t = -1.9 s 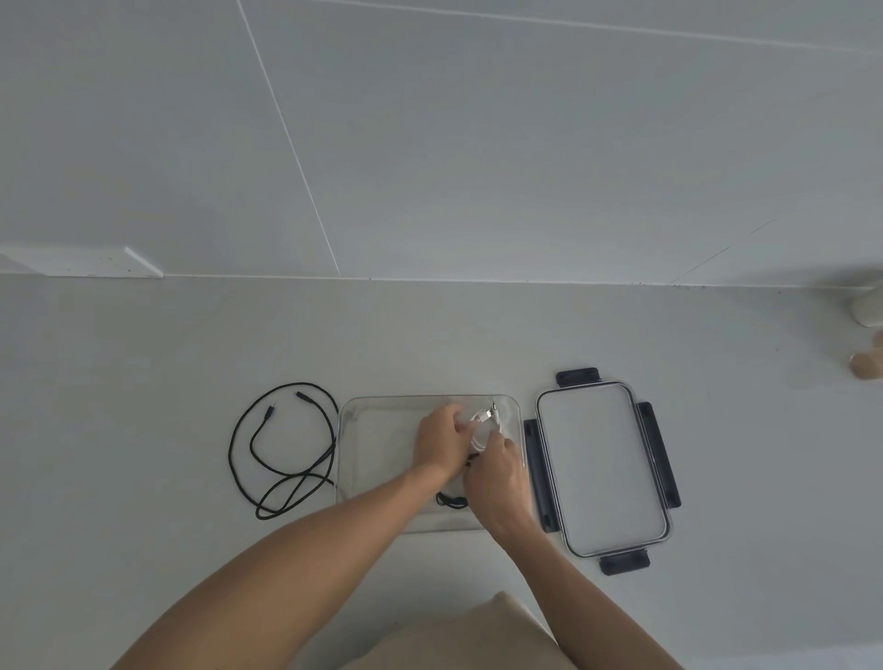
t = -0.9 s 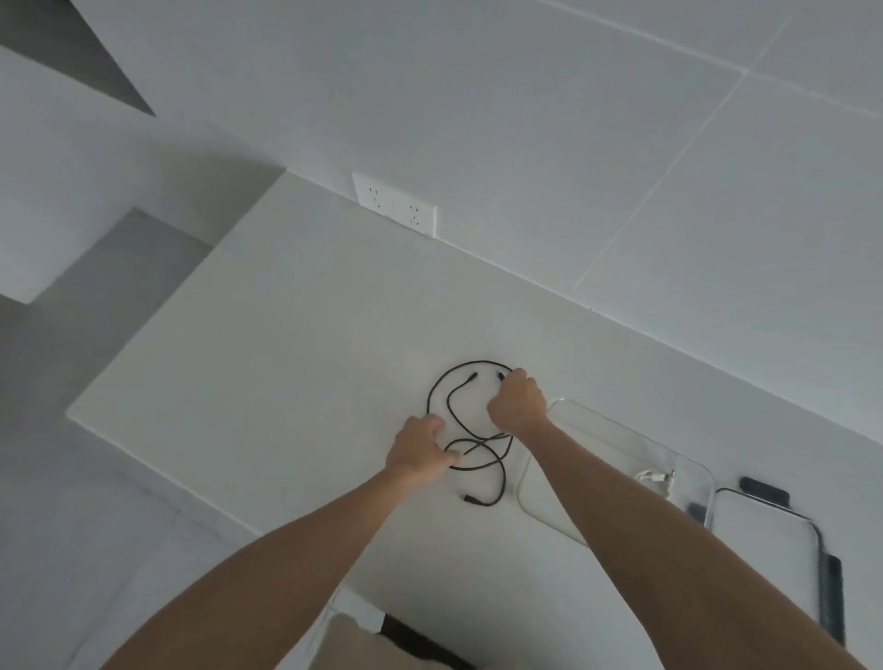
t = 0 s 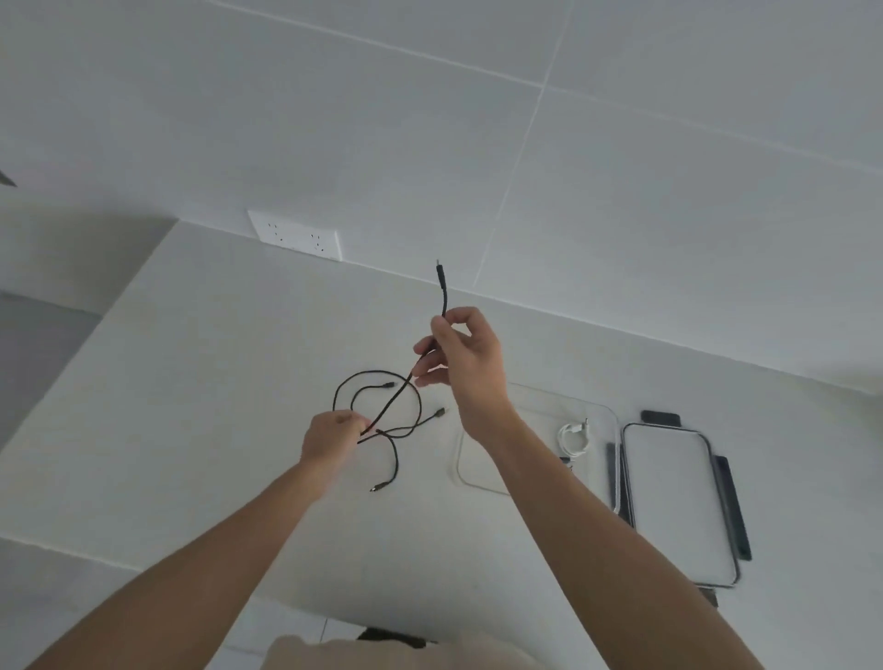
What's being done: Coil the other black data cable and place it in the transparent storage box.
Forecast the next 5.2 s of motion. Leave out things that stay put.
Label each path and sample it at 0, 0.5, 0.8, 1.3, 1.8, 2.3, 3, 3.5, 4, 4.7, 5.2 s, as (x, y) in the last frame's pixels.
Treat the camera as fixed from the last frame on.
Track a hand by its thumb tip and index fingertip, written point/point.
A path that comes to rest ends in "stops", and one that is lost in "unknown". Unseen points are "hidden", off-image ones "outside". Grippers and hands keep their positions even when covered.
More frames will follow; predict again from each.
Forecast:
black data cable: (400, 390) (508, 323) (535, 312) (437, 388) (449, 410) (464, 385) (473, 367) (472, 336) (549, 356) (506, 348) (540, 413)
left hand: (363, 426)/(375, 432) (421, 376)/(392, 412) (418, 378)/(412, 412) (411, 308)/(440, 307) (453, 365)/(439, 396) (453, 327)/(489, 340) (487, 285)/(531, 332) (467, 275)/(518, 320) (544, 320)/(584, 366) (494, 290)/(538, 308) (549, 363)/(574, 402)
right hand: (436, 323)/(440, 328) (682, 203)/(680, 212) (736, 195)/(730, 200) (406, 463)/(403, 470) (453, 397)/(441, 403) (461, 396)/(451, 433) (489, 363)/(516, 374) (509, 302)/(491, 330) (547, 360)/(541, 373) (520, 416)/(523, 458) (570, 341)/(601, 372)

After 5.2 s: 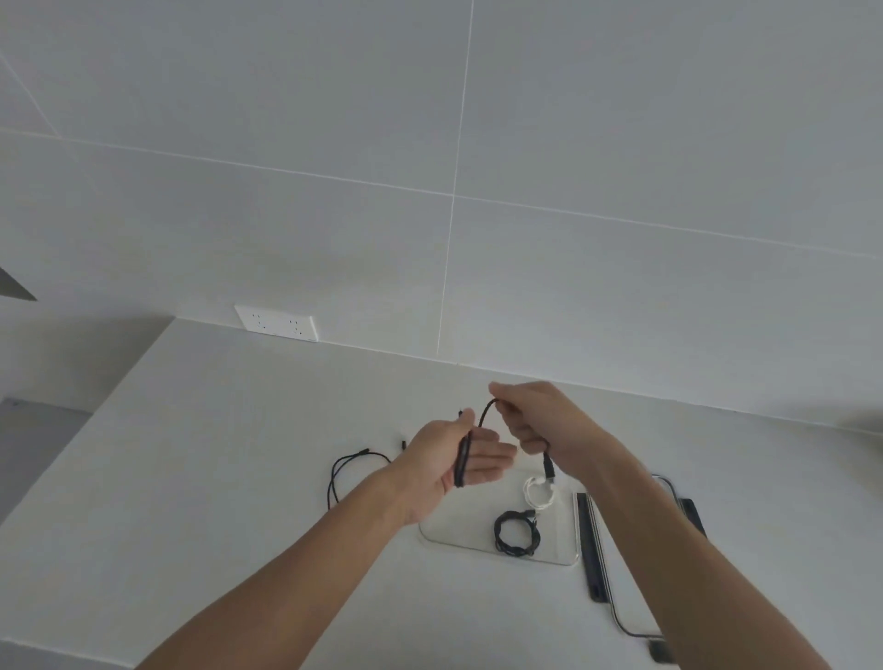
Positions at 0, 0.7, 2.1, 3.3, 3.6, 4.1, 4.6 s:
black data cable: (465, 453) (492, 420) (499, 452) (505, 445) (504, 450) (504, 459) (510, 457)
left hand: (473, 409)/(501, 443) (479, 381)/(485, 398) (489, 418)/(491, 448) (501, 401)/(490, 438) (497, 404)/(488, 438) (496, 422)/(490, 456) (509, 417)/(494, 450)
right hand: (488, 388)/(512, 411) (523, 458)/(514, 453) (519, 447)/(498, 454) (516, 464)/(493, 457) (512, 452)/(503, 452) (523, 438)/(519, 435) (514, 440)/(505, 444)

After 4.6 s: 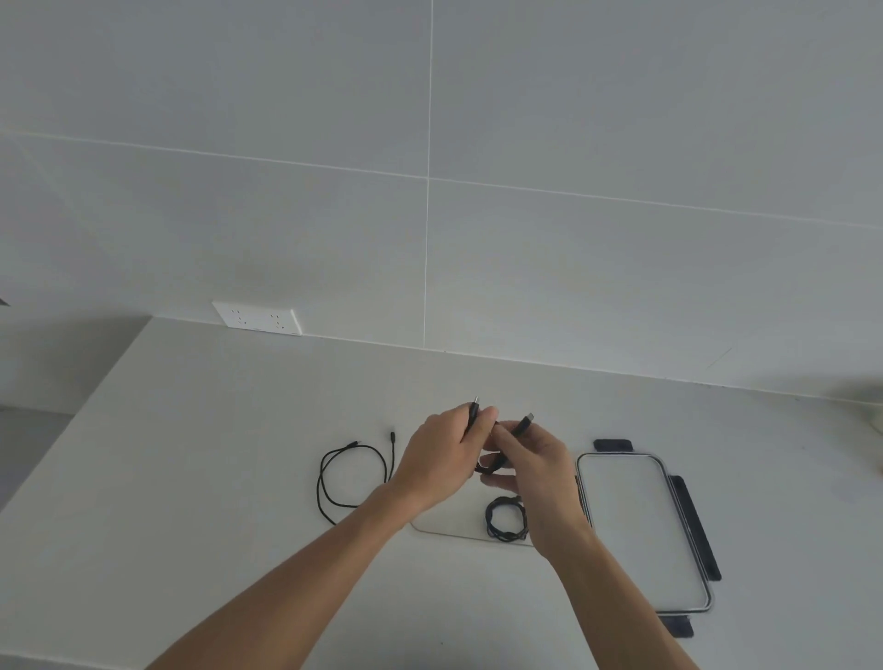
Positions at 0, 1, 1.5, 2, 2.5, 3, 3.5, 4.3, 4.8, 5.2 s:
black data cable: (494, 446) (495, 443) (486, 442) (477, 443) (476, 441) (472, 451) (475, 465) (475, 466) (477, 465) (492, 467)
left hand: (491, 406)/(478, 439) (479, 434)/(483, 442) (470, 440)/(488, 453) (475, 437)/(477, 434) (469, 402)/(472, 412) (464, 427)/(481, 436) (466, 454)/(467, 450) (462, 460)/(478, 458) (466, 463)/(464, 458) (471, 464)/(476, 462)
right hand: (498, 429)/(489, 433) (513, 435)/(505, 433) (504, 440)/(495, 440) (497, 443)/(491, 444) (492, 441)/(484, 444) (486, 443)/(480, 442) (490, 463)/(487, 464) (479, 475)/(477, 483) (495, 477)/(493, 479) (516, 464)/(520, 476)

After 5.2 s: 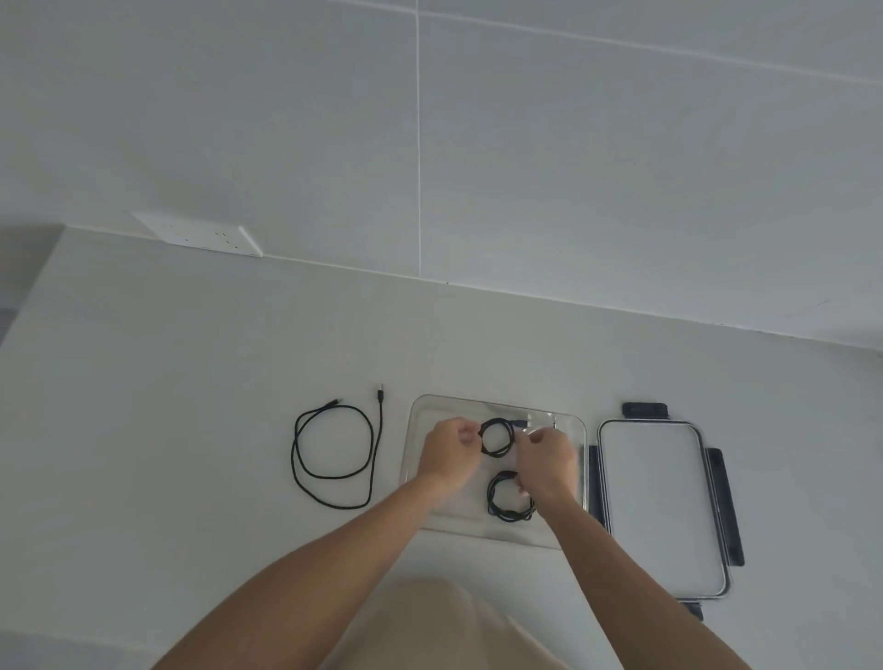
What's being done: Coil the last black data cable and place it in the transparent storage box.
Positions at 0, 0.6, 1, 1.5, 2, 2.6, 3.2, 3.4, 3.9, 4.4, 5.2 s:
black data cable: (337, 449) (338, 451) (353, 458) (336, 460) (326, 462) (397, 556) (443, 587) (459, 595) (423, 527) (401, 461) (429, 396)
left hand: (473, 435)/(478, 429) (322, 421)/(311, 411) (311, 452)/(308, 452) (284, 449)/(287, 452) (276, 482)/(279, 466) (253, 457)/(256, 463) (425, 437)/(469, 428) (462, 463)/(505, 452) (382, 403)/(492, 449) (292, 357)/(384, 375) (431, 311)/(509, 336)
right hand: (526, 439)/(531, 458) (368, 397)/(368, 391) (354, 409)/(368, 392) (362, 444)/(361, 444) (336, 401)/(312, 429) (435, 379)/(411, 415) (424, 504)/(409, 538) (441, 522)/(431, 556) (452, 528)/(479, 548) (314, 335)/(331, 376) (447, 402)/(511, 416)

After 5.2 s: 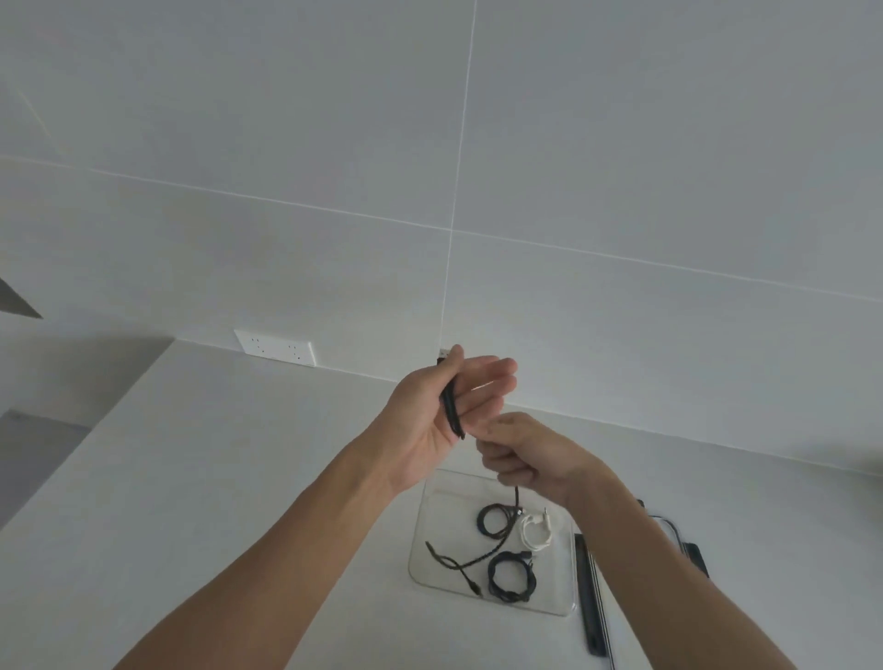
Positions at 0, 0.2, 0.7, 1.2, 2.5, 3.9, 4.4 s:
black data cable: (454, 412) (476, 427) (457, 385) (481, 454) (533, 455) (512, 470) (510, 461)
left hand: (459, 352)/(499, 371) (484, 367)/(529, 409) (445, 329)/(474, 342) (505, 397)/(533, 441) (535, 399)/(538, 430) (541, 428)/(518, 464) (521, 405)/(510, 449)
right hand: (463, 422)/(503, 433) (470, 372)/(485, 401) (471, 419)/(464, 459) (502, 393)/(537, 417) (578, 454)/(566, 450) (517, 475)/(501, 480) (524, 468)/(505, 477)

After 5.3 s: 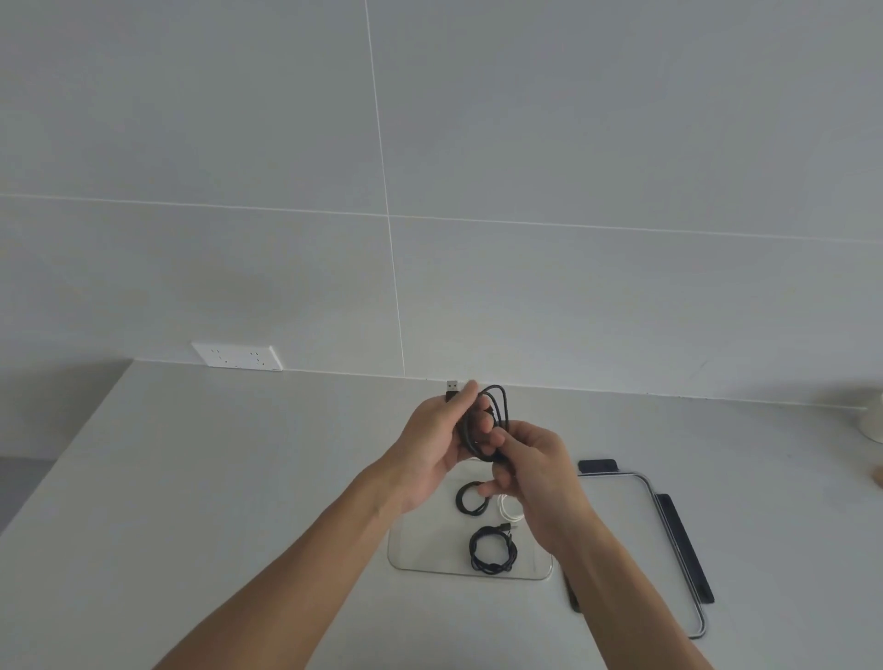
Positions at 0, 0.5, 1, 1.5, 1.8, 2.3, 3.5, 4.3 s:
black data cable: (484, 423) (475, 403) (485, 430) (488, 429) (480, 425) (487, 439) (490, 417) (492, 456)
left hand: (477, 383)/(489, 409) (453, 371)/(463, 389) (469, 392)/(466, 419) (470, 403)/(469, 420) (464, 387)/(466, 417) (466, 401)/(470, 428) (467, 380)/(480, 401) (482, 424)/(481, 445)
right hand: (491, 434)/(477, 445) (504, 437)/(500, 438) (479, 438)/(477, 453) (489, 433)/(502, 448) (481, 429)/(472, 445) (495, 442)/(506, 452) (572, 395)/(550, 418) (498, 414)/(500, 441)

